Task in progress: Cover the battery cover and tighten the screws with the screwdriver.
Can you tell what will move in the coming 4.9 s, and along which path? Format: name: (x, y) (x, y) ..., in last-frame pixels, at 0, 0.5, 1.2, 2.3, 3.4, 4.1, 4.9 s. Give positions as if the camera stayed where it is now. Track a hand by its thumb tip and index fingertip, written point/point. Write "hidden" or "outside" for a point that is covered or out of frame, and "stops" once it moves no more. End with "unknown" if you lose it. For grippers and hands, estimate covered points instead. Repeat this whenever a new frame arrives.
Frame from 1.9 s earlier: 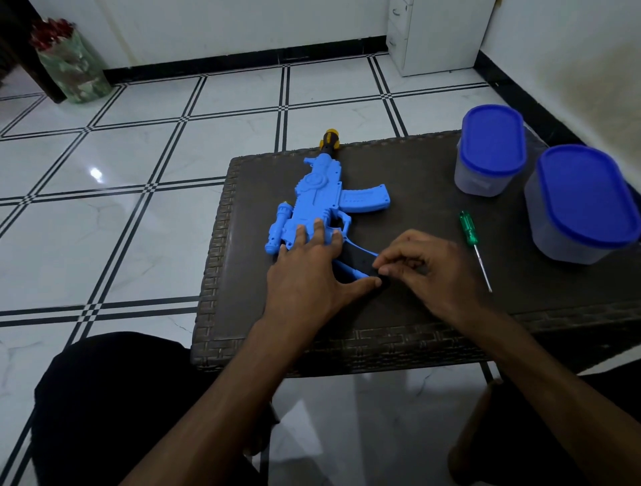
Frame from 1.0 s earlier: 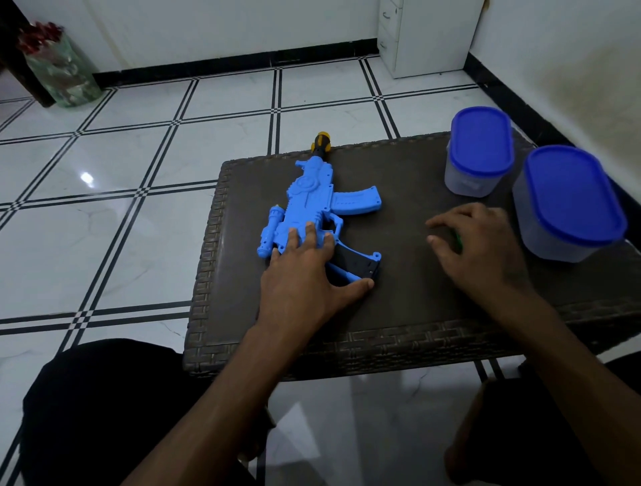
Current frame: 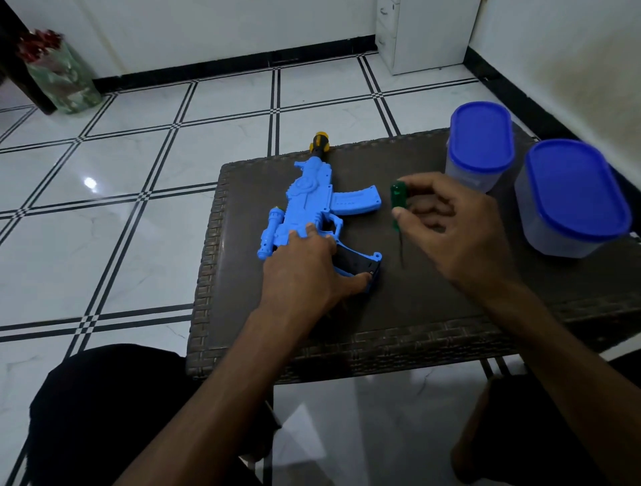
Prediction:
green-handled screwdriver: (399, 215) (396, 219) (388, 220) (383, 230) stops
left hand: (370, 278)/(333, 256) (370, 277)/(333, 248) (369, 277)/(333, 241) stops
right hand: (396, 210)/(398, 177) (400, 208)/(409, 176) (378, 215)/(374, 177) (386, 208)/(366, 176) (393, 207)/(371, 180) (378, 219)/(363, 198) (392, 212)/(361, 188)

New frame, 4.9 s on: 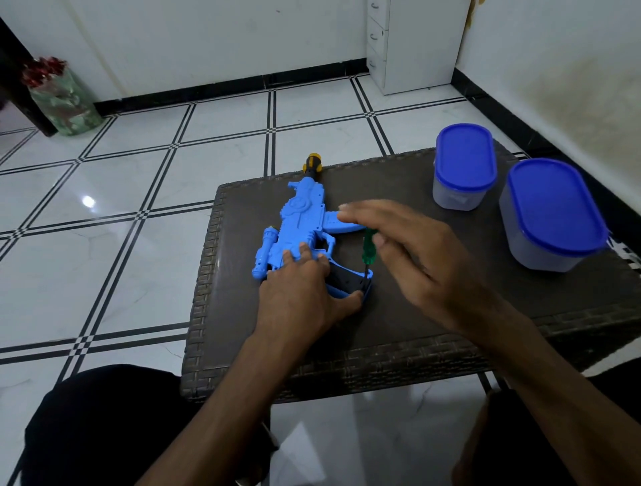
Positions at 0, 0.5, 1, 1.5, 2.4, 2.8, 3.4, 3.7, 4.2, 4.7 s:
right hand: (377, 233)/(348, 211) (380, 244)/(341, 229) (362, 250)/(337, 205) (371, 222)/(361, 192) (351, 231)/(349, 225) (362, 229)/(343, 205) (355, 234)/(339, 208) (370, 238)/(336, 212) (357, 241)/(340, 212) (373, 230)/(348, 214)

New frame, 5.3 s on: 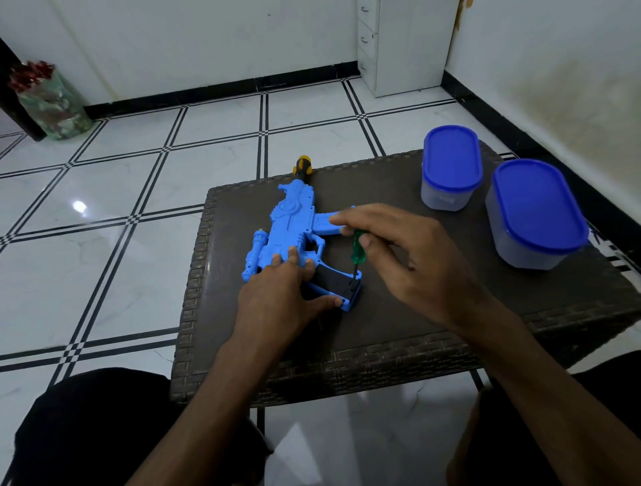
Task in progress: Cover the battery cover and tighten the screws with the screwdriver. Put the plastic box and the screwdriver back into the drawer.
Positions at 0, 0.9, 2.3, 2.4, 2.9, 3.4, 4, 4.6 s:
green-handled screwdriver: (358, 255) (365, 252) (407, 251) (407, 251) (402, 250) (398, 250) (403, 229) (358, 213)
left hand: (344, 298)/(315, 262) (340, 299)/(318, 254) (323, 287)/(315, 258) (323, 286)/(315, 258) (292, 305)/(301, 253) (260, 311)/(283, 260) (333, 247)/(340, 245) (362, 206)/(372, 209)
right hand: (363, 232)/(338, 215) (366, 233)/(357, 218) (409, 265)/(406, 255) (408, 268)/(406, 256) (414, 272)/(410, 247) (410, 270)/(404, 248) (414, 252)/(423, 235) (432, 198)/(441, 185)

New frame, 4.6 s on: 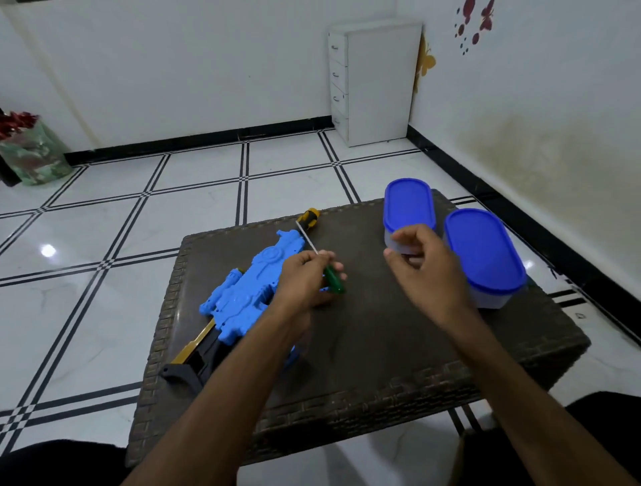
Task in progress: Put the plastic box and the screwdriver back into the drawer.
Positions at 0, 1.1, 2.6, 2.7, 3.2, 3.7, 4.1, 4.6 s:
green-handled screwdriver: (322, 262) (351, 240) (266, 159) (243, 131) outside outside outside outside
smaller plastic box with blue lid: (409, 212) (385, 267) (313, 173) (293, 153) outside outside outside outside
larger plastic box with blue lid: (484, 257) (484, 257) (367, 168) (359, 155) outside outside outside outside
left hand: (325, 255)/(335, 258) (370, 238)/(363, 259) (298, 152)/(286, 169) (275, 124)/(261, 148) outside outside outside outside
right hand: (386, 248)/(393, 235) (407, 266)/(412, 228) (363, 153)/(372, 143) (354, 134)/(364, 126) outside outside outside outside

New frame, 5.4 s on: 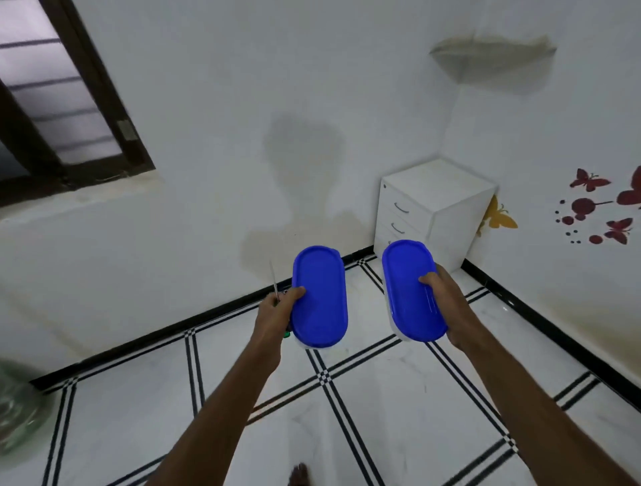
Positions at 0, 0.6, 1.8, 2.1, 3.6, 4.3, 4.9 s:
green-handled screwdriver: (277, 298) (307, 184) (352, 210) (353, 210) (357, 207) (373, 225) (370, 226)
smaller plastic box with blue lid: (319, 297) (328, 189) (362, 218) (363, 218) (366, 214) (376, 234) (377, 232)
larger plastic box with blue lid: (414, 291) (383, 211) (385, 242) (384, 241) (384, 234) (391, 245) (390, 239)
white drawer with metal handle: (400, 229) (400, 229) (400, 229) (395, 229) (359, 238) stops
left hand: (305, 289)/(297, 301) (322, 181)/(317, 194) (358, 214)/(355, 217) (359, 214)/(355, 217) (364, 210)/(360, 212) (376, 229)/(371, 232) (373, 227)/(370, 231)
right hand: (421, 279)/(414, 273) (390, 193)/(390, 197) (386, 235)/(400, 231) (385, 233)/(396, 233) (391, 229)/(396, 233) (395, 245)/(404, 244) (354, 239)/(355, 237)

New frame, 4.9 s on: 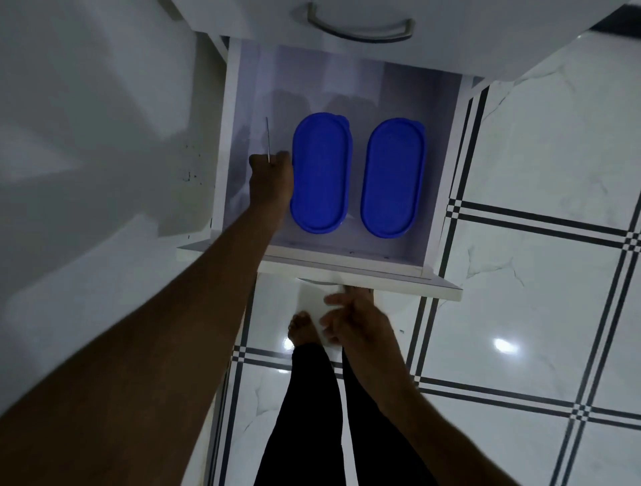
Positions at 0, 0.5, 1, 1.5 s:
green-handled screwdriver: (269, 155) (281, 149) (291, 98) hidden
white drawer with metal handle: (325, 276) (329, 272) (334, 184) (351, 85)
left hand: (284, 156)/(280, 167) (281, 182)/(272, 147) (285, 215)/(287, 207) (300, 98)/(297, 98)
right hand: (338, 318)/(329, 302) (338, 277)/(337, 274) (353, 205)/(355, 195) (381, 121)/(385, 99)

